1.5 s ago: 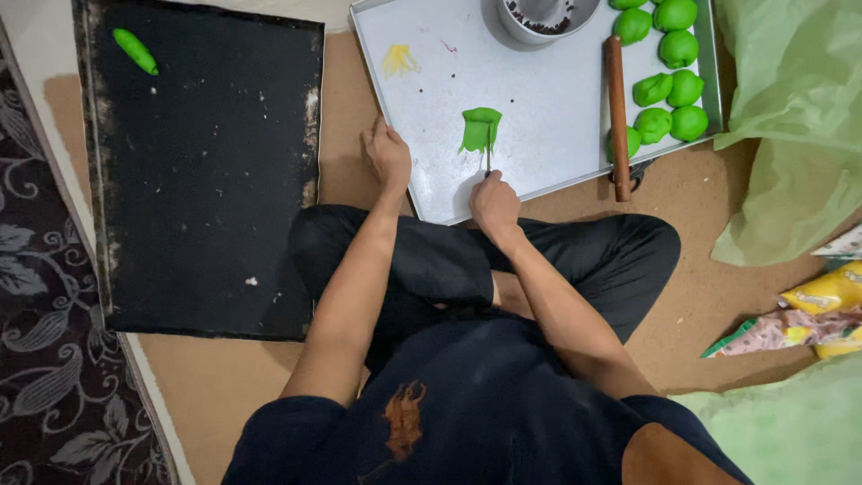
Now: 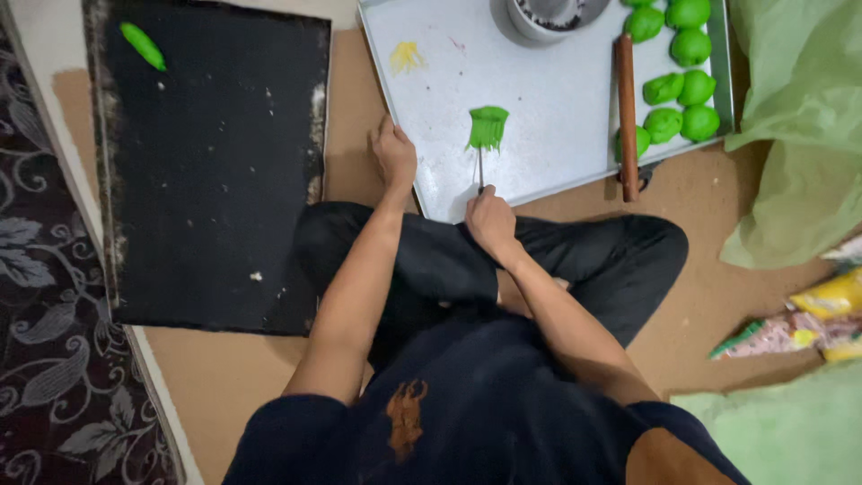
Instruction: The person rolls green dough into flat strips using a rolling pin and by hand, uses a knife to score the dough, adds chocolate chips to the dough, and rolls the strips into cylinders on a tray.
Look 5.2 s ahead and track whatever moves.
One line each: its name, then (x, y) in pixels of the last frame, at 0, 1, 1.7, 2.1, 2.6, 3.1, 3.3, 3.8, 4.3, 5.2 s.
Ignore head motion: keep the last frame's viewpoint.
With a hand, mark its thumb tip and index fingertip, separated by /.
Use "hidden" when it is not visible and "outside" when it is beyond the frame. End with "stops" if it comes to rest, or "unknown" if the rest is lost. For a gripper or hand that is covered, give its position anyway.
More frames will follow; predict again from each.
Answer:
black-handled knife: (481, 181) (574, 119) (579, 135) (579, 135) (579, 135) (579, 135) (579, 135) (579, 135) (579, 135) (584, 126)
green dough piece: (486, 127) (490, 128) (485, 137) (482, 142) (482, 155) (482, 156) (482, 156) (488, 162) (185, 30) (191, 50)
left hand: (395, 121)/(393, 105) (495, 108)/(496, 96) (498, 139)/(500, 121) (474, 155)/(488, 130) (485, 164)/(484, 141) (483, 167)/(487, 147) (488, 162)/(475, 141) (497, 169)/(502, 154) (210, 16)/(174, 19) (357, 71)/(341, 44)
right hand: (473, 203)/(484, 205) (568, 144)/(567, 126) (486, 138)/(484, 118) (494, 160)/(490, 134) (489, 169)/(497, 153) (487, 166)/(487, 146) (503, 163)/(514, 148) (522, 160)/(526, 156) (517, 179)/(516, 175) (586, 157)/(608, 141)

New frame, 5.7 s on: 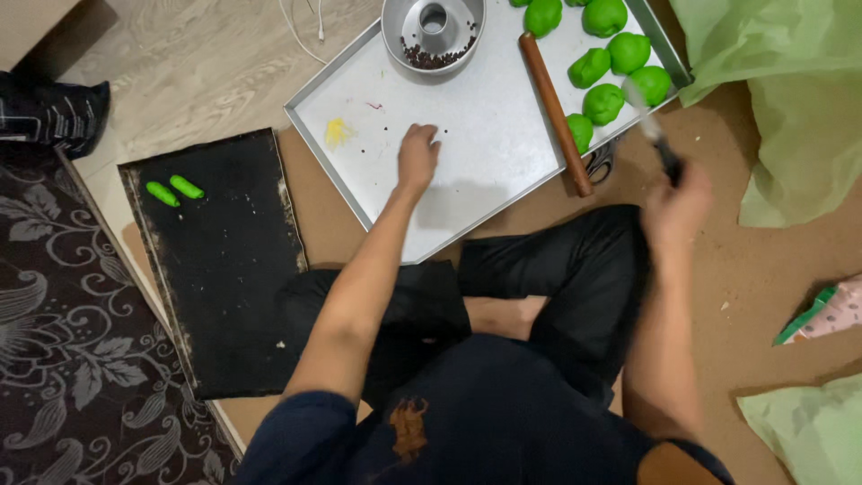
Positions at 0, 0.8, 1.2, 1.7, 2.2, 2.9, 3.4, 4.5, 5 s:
black-handled knife: (655, 135) (700, 206) (692, 162) (675, 152) stops
green dough piece: outside outside outside outside outside outside outside (445, 141) (442, 144)
metal ring pan with chocolate chips: (434, 22) (434, 22) (434, 22) (434, 22) (434, 22) (419, 22) (349, 32) hidden hidden
left hand: (439, 146)/(445, 136) (389, 129)/(398, 119) (383, 124)/(390, 119) (357, 138)/(365, 136) (402, 67)/(401, 58) (398, 64)/(392, 61) (330, 85)/(321, 76) (386, 103)/(388, 108) (434, 140)/(422, 122)
right hand: (666, 183)/(675, 161) (702, 238)/(715, 227) (696, 188)/(708, 180) (721, 195)/(736, 181) (708, 181)/(725, 163) (707, 171)/(716, 157) (556, 10)/outside (421, 154)/(457, 124) (454, 141)/(464, 116)

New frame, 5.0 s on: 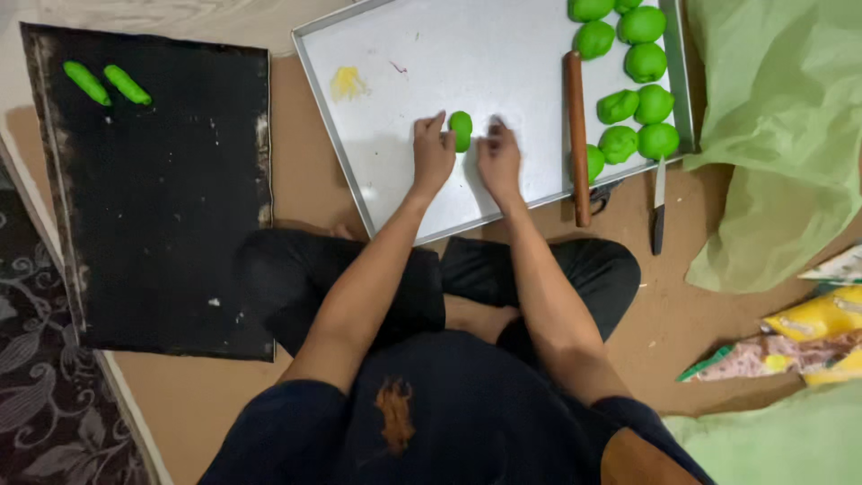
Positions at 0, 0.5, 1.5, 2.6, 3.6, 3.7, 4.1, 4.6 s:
green dough piece: (461, 131) (458, 127) (466, 103) (463, 105) (461, 134) (461, 134) (463, 122) (462, 135)
wooden rolling pin: (578, 139) (534, 121) (468, 82) (467, 134) (505, 108) (543, 93) (565, 81) (565, 81)
left hand: (458, 125)/(449, 101) (460, 132)/(453, 89) (457, 68)/(441, 27) (458, 106)/(436, 67) (403, 165)/(393, 138) (421, 153)/(419, 134) (467, 85)/(468, 70) (469, 106)/(467, 101)
right hand: (478, 132)/(495, 110) (552, 168)/(561, 146) (485, 77)/(492, 44) (481, 117)/(497, 87) (522, 146)/(528, 130) (542, 131)/(560, 113) (476, 87)/(487, 59) (478, 104)/(477, 103)

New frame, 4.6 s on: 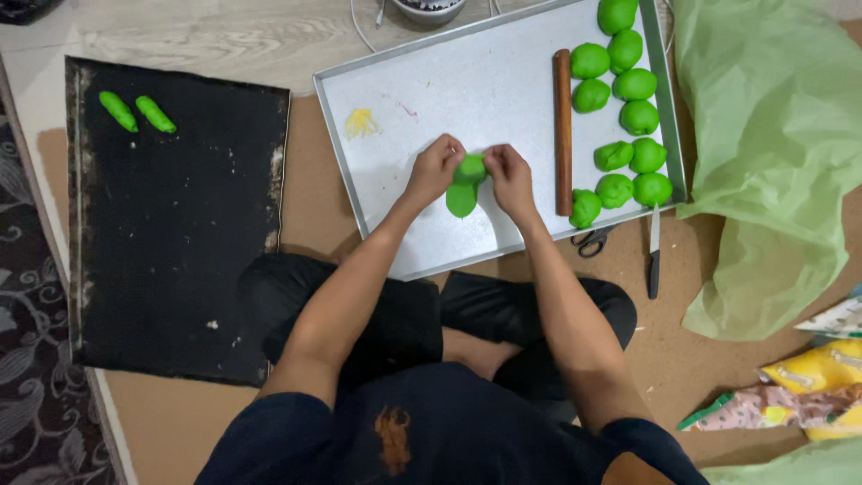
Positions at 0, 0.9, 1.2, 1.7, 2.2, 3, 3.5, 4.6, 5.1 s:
green dough piece: (465, 182) (467, 165) stops
metal ring pan with chocolate chips: (430, 7) (430, 7) (430, 7) (430, 7) (430, 7) (430, 7) (430, 7) outside (484, 114)
left hand: (472, 156)/(470, 151) (454, 208)/(455, 193) (459, 213)/(455, 188) (459, 220)/(458, 204) (464, 224)/(468, 214) (452, 203)/(453, 197) (470, 129)/(472, 128) (418, 17)/outside (442, 174)/(421, 127)
right hand: (480, 155)/(480, 154) (473, 215)/(471, 194) (464, 224)/(474, 195) (461, 223)/(469, 196) (464, 236)/(464, 198) (486, 195)/(481, 184) (486, 130)/(487, 131) (526, 237)/(536, 216) (470, 163)/(489, 142)

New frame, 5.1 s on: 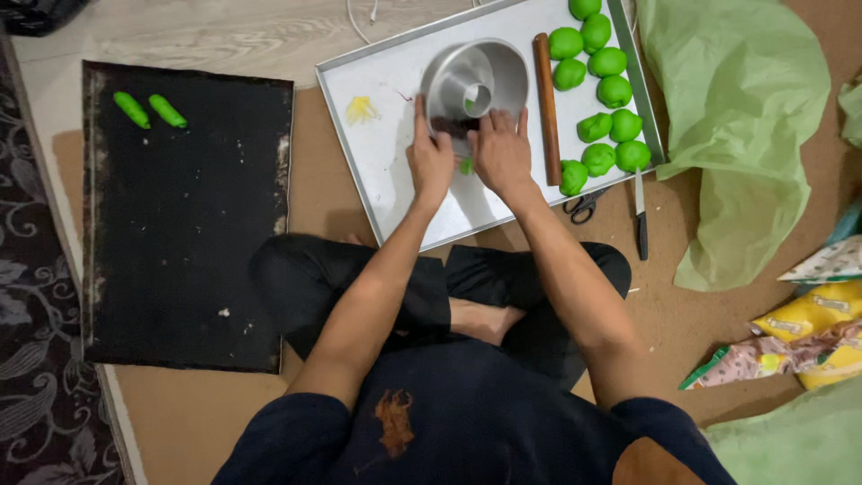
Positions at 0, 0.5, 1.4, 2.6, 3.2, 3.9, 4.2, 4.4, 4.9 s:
metal ring pan with chocolate chips: (474, 92) (483, 211) (390, 108) (386, 117) (382, 111) (393, 114) (429, 123) (426, 143) (380, 120)
left hand: (441, 140)/(420, 98) (457, 220)/(444, 199) (370, 140)/(364, 133) (367, 151)/(356, 136) (378, 154)/(369, 142) (369, 154)/(351, 131) (400, 161)/(380, 133) (400, 167)/(382, 148) (361, 150)/(360, 148)
right hand: (465, 133)/(481, 114) (455, 251)/(451, 246) (450, 107)/(450, 95) (468, 106)/(459, 92) (477, 102)/(473, 94) (462, 109)/(458, 102) (415, 174)/(404, 170) (413, 192)/(411, 191) (460, 122)/(461, 114)

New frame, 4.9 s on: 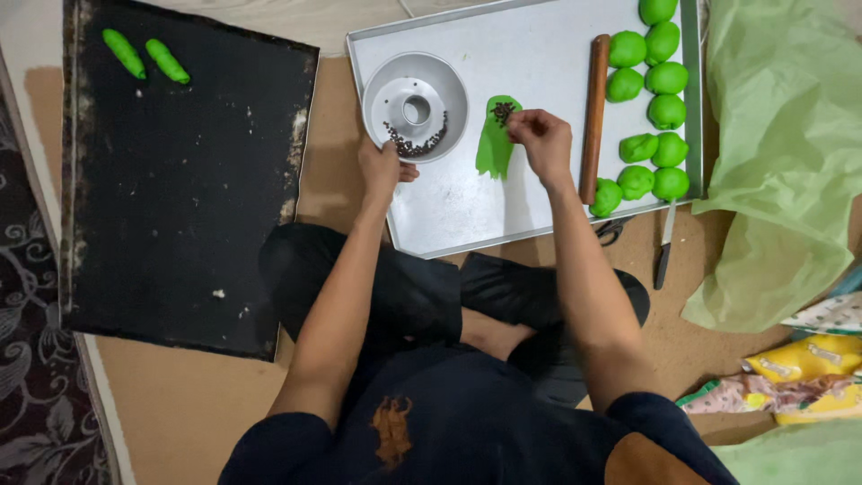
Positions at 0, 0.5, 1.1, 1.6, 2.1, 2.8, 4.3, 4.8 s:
black-handled knife: (664, 245) (664, 245) (664, 245) (664, 245) (664, 245) (664, 245) (664, 245) (685, 262)
green dough piece: (497, 137) (497, 137) (497, 137) (497, 137) (510, 134) (505, 141) (505, 152) (497, 155)
metal ring pan with chocolate chips: (415, 108) (413, 80) (410, 69) stops
left hand: (390, 142)/(387, 136) (396, 113)/(383, 99) (491, 144)/(495, 137) (515, 85)/(511, 93) (515, 95)/(513, 95) (510, 119)/(509, 120) (506, 169)/(516, 138) (505, 173)/(506, 132)
right hand: (504, 125)/(508, 117) (509, 113)/(502, 108) (535, 107)/(534, 101) (529, 93)/(525, 90) (519, 107)/(520, 99) (522, 121)/(519, 117) (612, 196)/(616, 185) (672, 277)/(678, 284)

